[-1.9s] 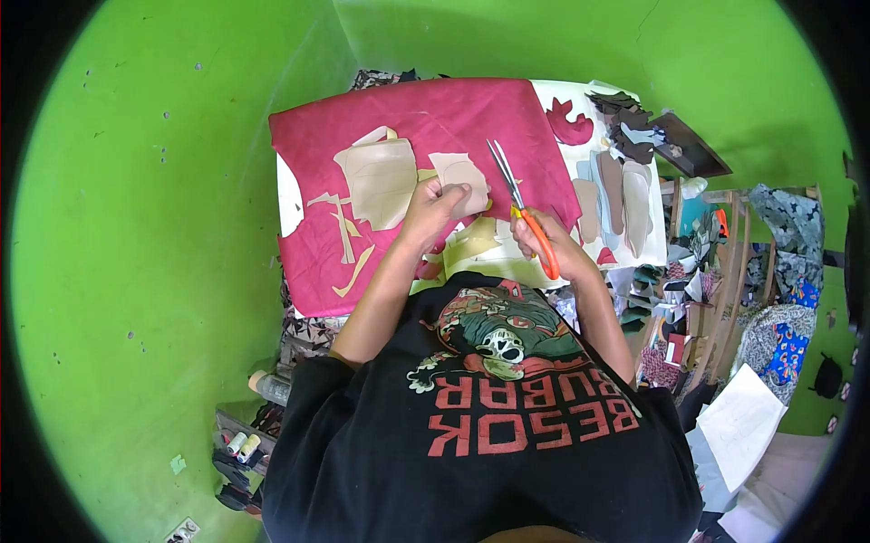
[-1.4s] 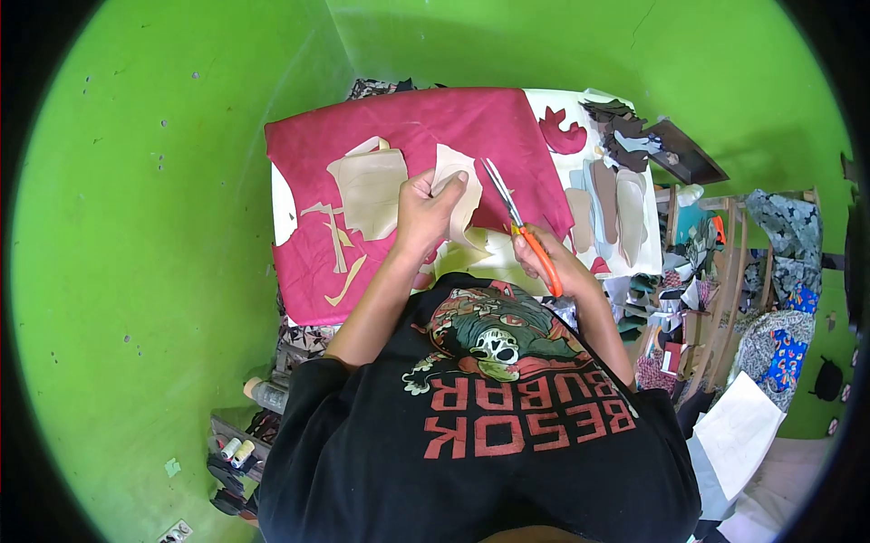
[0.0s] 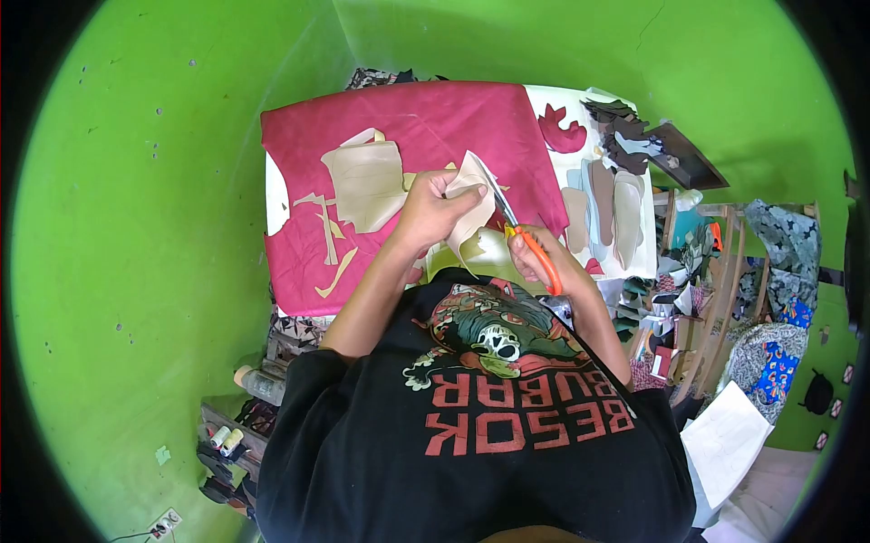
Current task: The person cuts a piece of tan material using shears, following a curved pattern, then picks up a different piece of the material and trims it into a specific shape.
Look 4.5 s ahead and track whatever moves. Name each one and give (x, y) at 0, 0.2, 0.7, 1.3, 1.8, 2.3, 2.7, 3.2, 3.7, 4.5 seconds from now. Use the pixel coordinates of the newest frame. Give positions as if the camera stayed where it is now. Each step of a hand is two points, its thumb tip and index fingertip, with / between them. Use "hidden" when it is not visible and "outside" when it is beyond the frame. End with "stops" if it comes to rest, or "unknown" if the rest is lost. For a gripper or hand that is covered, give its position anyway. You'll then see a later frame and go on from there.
shears with orange and yellow handles: (515, 227) (519, 226) (528, 227) (531, 225) (533, 229) (537, 227) (533, 227) (533, 234) (534, 231) (529, 227)
curved tan leather piece: (470, 202) (471, 202) (476, 206) (479, 210) (483, 215) (485, 216) (495, 213) stops
left hand: (484, 190)/(488, 191) (484, 192)/(488, 194) (490, 196)/(492, 201) (498, 202)/(499, 207) (500, 209)/(500, 213) (497, 198)/(499, 198) (503, 192)/(506, 197) (507, 206)/(509, 207) stops
right hand: (514, 234)/(521, 258) (517, 235)/(525, 256) (527, 234)/(540, 256) (531, 235)/(541, 257) (532, 241)/(542, 260) (533, 240)/(551, 259) (528, 239)/(542, 260) (535, 245)/(533, 263) (543, 241)/(538, 266) (530, 245)/(529, 259)

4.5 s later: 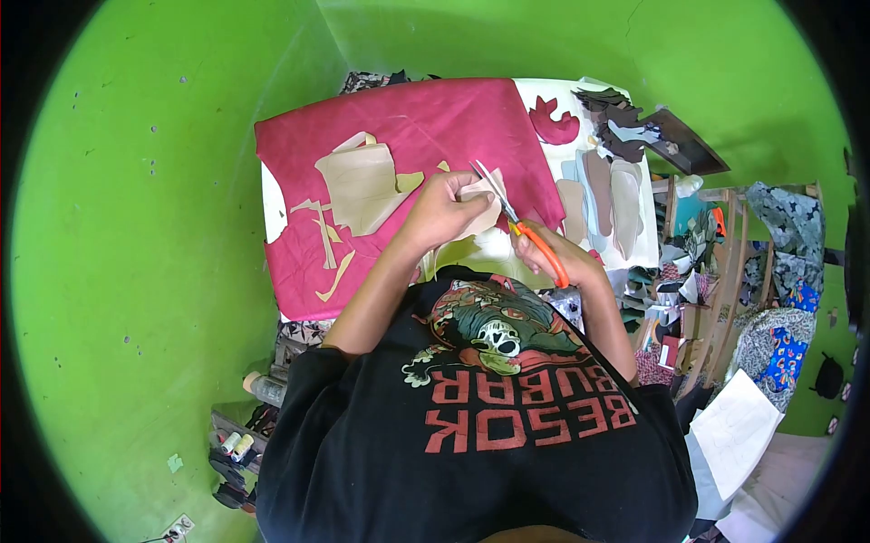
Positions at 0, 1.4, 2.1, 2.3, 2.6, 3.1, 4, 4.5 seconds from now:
shears with orange and yellow handles: (517, 221) (521, 234) (524, 228) (524, 232) (532, 236) (531, 214) (521, 208) (509, 213)
curved tan leather piece: (478, 212) (483, 225) (484, 220) (482, 225) (485, 226) (483, 206) (458, 174) (453, 177)
left hand: (492, 197)/(496, 196) (502, 207)/(499, 211) (500, 202)/(503, 206) (501, 205)/(502, 212) (502, 207)/(504, 211) (482, 184)/(484, 194) (457, 185)/(492, 182) (491, 181)/(466, 150)
right hand: (516, 239)/(520, 254) (546, 252)/(513, 264) (550, 243)/(515, 257) (544, 246)/(521, 264) (553, 258)/(534, 267) (542, 236)/(525, 244) (515, 219)/(510, 230) (514, 234)/(498, 240)

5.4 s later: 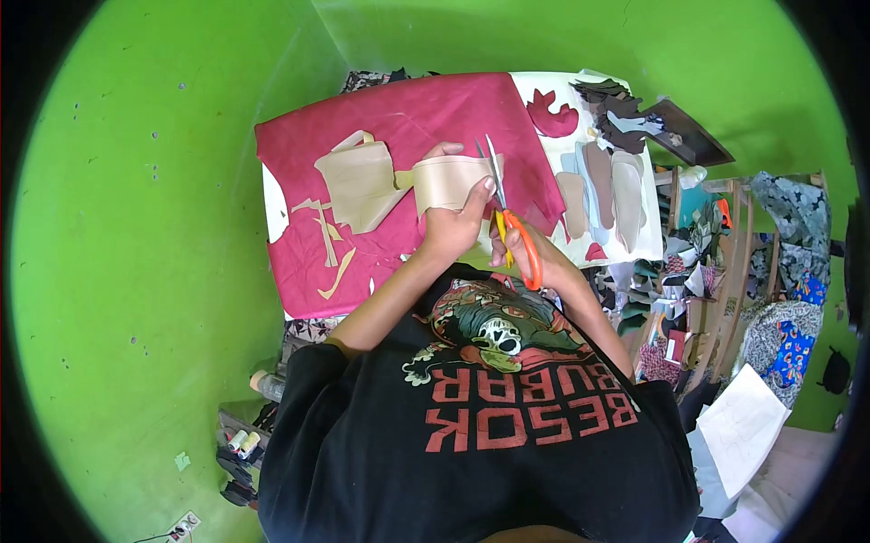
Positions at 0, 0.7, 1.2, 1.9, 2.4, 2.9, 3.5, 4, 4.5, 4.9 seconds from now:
shears with orange and yellow handles: (504, 210) (506, 214) (508, 216) (504, 214) (505, 217) (506, 213) (508, 213) (499, 216) (491, 237) (510, 224)
curved tan leather piece: (449, 182) (451, 185) (449, 176) (445, 166) (448, 168) (448, 162) (456, 163) (440, 152) (446, 171) (464, 159)
left hand: (489, 181)/(461, 150) (492, 186)/(462, 152) (490, 188)/(462, 147) (485, 183)/(474, 166) (489, 185)/(461, 149) (485, 187)/(466, 144) (491, 189)/(480, 161) (478, 180)/(452, 152) (474, 194)/(450, 164) (496, 190)/(464, 149)
right hand: (511, 232)/(495, 238) (516, 243)/(498, 242) (510, 239)/(505, 245) (505, 241)/(500, 238) (513, 235)/(501, 244) (509, 232)/(502, 243) (510, 234)/(496, 243) (505, 245)/(489, 245) (487, 265)/(484, 264) (504, 257)/(501, 243)

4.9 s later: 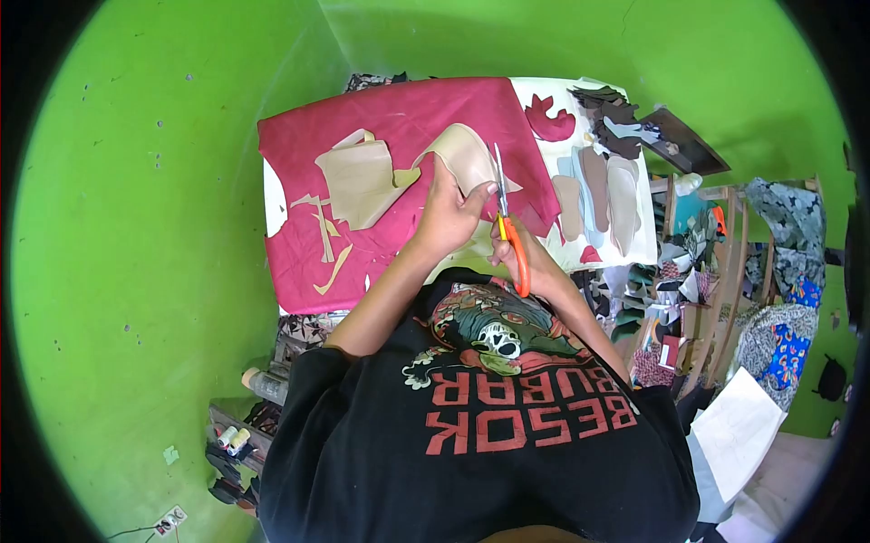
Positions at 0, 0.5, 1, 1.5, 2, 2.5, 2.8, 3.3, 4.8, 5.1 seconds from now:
shears with orange and yellow handles: (506, 217) (533, 189) (534, 179) (534, 177) (534, 184) stops
curved tan leather piece: (462, 153) (489, 130) (487, 126) (490, 111) (485, 114) (492, 112) (494, 114) (482, 116) stops
left hand: (492, 183)/(463, 144) (511, 164)/(487, 132) (522, 151)/(493, 124) (521, 141)/(501, 113) (516, 150)/(484, 113) (527, 148)/(492, 117) (526, 150)/(490, 117) (517, 143)/(477, 111) (514, 161)/(483, 125) (516, 159)/(485, 125)
right hand: (499, 247)/(496, 237) (527, 211)/(527, 215) (531, 204)/(526, 206) (514, 210)/(532, 196) (522, 219)/(532, 198) (534, 222)/(547, 204) (533, 219)/(546, 203) (528, 214)/(530, 211) (539, 216)/(543, 214) (543, 216)/(539, 213)

